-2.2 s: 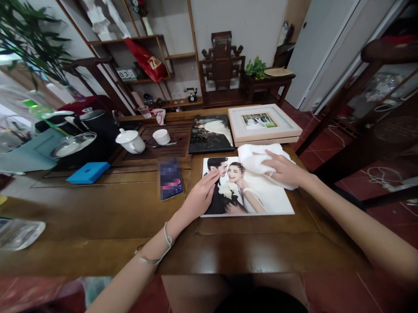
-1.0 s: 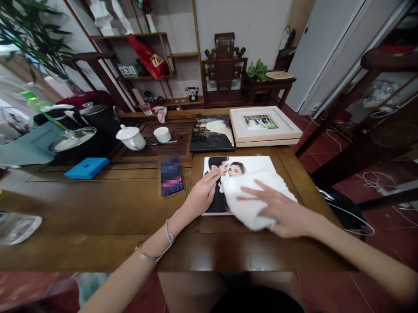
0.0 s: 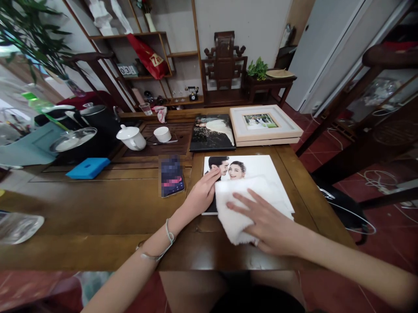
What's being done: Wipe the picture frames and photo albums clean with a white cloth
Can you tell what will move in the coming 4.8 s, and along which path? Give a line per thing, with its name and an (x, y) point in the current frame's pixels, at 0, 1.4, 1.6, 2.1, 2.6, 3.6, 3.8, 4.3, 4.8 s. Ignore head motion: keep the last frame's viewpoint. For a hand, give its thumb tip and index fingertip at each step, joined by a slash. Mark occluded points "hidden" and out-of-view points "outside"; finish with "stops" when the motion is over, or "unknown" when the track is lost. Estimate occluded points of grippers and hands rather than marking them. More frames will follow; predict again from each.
white cloth: (251, 207) (266, 179) (239, 163) (258, 161) (246, 200) (254, 196) (259, 170) (255, 206) (257, 164)
right hand: (255, 235)/(240, 231) (265, 185)/(259, 187) (239, 168)/(235, 173) (257, 167)/(255, 171) (249, 225)/(234, 222) (262, 228)/(247, 226) (259, 181)/(249, 180) (268, 228)/(250, 230) (257, 174)/(246, 172)

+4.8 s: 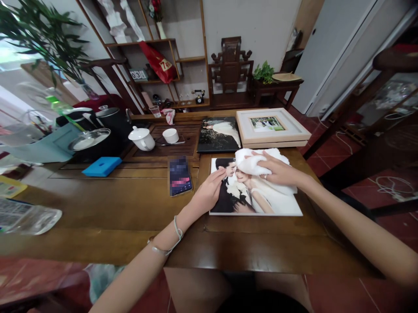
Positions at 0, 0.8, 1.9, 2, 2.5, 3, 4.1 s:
white cloth: (264, 166) (270, 182) (274, 174) (275, 165) (284, 216) (265, 165) (266, 167)
right hand: (263, 176)/(252, 173) (279, 197)/(267, 197) (280, 184)/(269, 183) (276, 173)/(267, 171) (298, 240)/(287, 245) (271, 177)/(257, 177) (267, 182)/(258, 183)

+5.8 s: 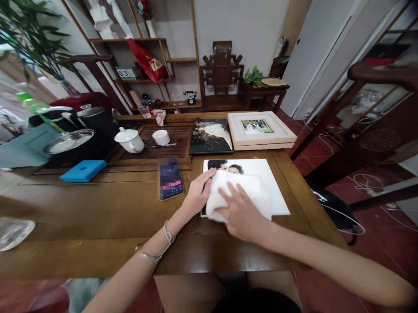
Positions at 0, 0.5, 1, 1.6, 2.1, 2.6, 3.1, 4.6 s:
white cloth: (238, 197) (272, 200) (229, 165) (249, 178) (267, 214) (262, 164) (264, 191) (261, 215)
left hand: (211, 179)/(218, 172) (224, 191)/(226, 181) (224, 191)/(227, 184) (224, 191)/(227, 185) (224, 191)/(228, 184) (223, 191)/(226, 180) (221, 190)/(224, 178) (221, 190)/(225, 177)
right hand: (228, 217)/(219, 211) (278, 222)/(263, 219) (224, 174)/(215, 172) (252, 195)/(245, 193) (271, 236)/(270, 241) (261, 177)/(249, 174) (274, 211)/(272, 218) (278, 238)/(264, 243)

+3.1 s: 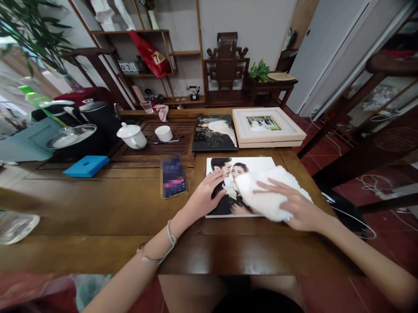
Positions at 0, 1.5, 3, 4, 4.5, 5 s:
white cloth: (270, 192) (267, 216) (255, 178) (239, 221) (269, 176) (236, 163)
left hand: (226, 190)/(229, 176) (226, 189)/(230, 176) (221, 186)/(230, 178) (221, 180)/(229, 175) (229, 191)/(234, 184) (228, 191)/(233, 184)
right hand: (281, 214)/(279, 220) (285, 242)/(270, 246) (252, 200)/(238, 194) (238, 253)/(230, 248) (268, 185)/(258, 183) (244, 176)/(235, 177)

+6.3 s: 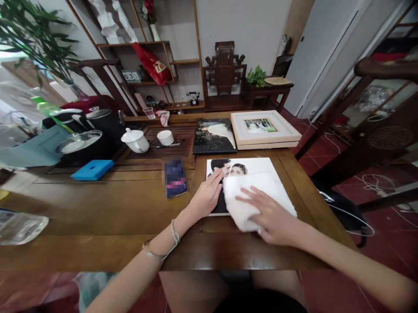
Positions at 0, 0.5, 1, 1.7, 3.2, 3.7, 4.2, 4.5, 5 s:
white cloth: (257, 200) (251, 169) (260, 206) (249, 165) (261, 180) (266, 167) (270, 209) (261, 167) (270, 219)
right hand: (259, 226)/(247, 225) (250, 182)/(241, 181) (273, 229)/(253, 231) (250, 180)/(239, 179) (268, 197)/(258, 199) (269, 177)/(261, 177) (285, 233)/(280, 240) (262, 176)/(255, 177) (288, 245)/(277, 251)

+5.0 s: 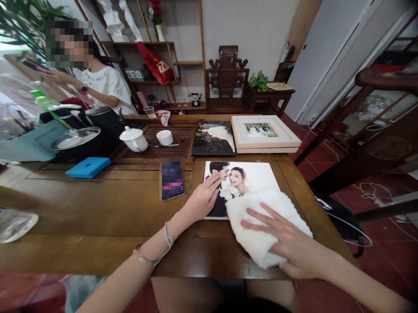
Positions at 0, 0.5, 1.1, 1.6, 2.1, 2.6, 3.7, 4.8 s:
white cloth: (268, 226) (256, 168) (278, 194) (235, 223) (263, 180) (233, 168) (254, 170) (250, 171)
left hand: (218, 190)/(226, 177) (218, 190)/(226, 178) (218, 190)/(225, 178) (215, 182)/(224, 177) (225, 195)/(230, 190) (225, 194)/(230, 191) (219, 190)/(228, 178) (218, 189)/(225, 175)
right hand: (285, 255)/(274, 260) (252, 182)/(242, 178) (279, 217)/(266, 213) (240, 253)/(223, 253) (262, 187)/(254, 189) (239, 179)/(231, 182) (251, 181)/(239, 179) (249, 186)/(235, 183)

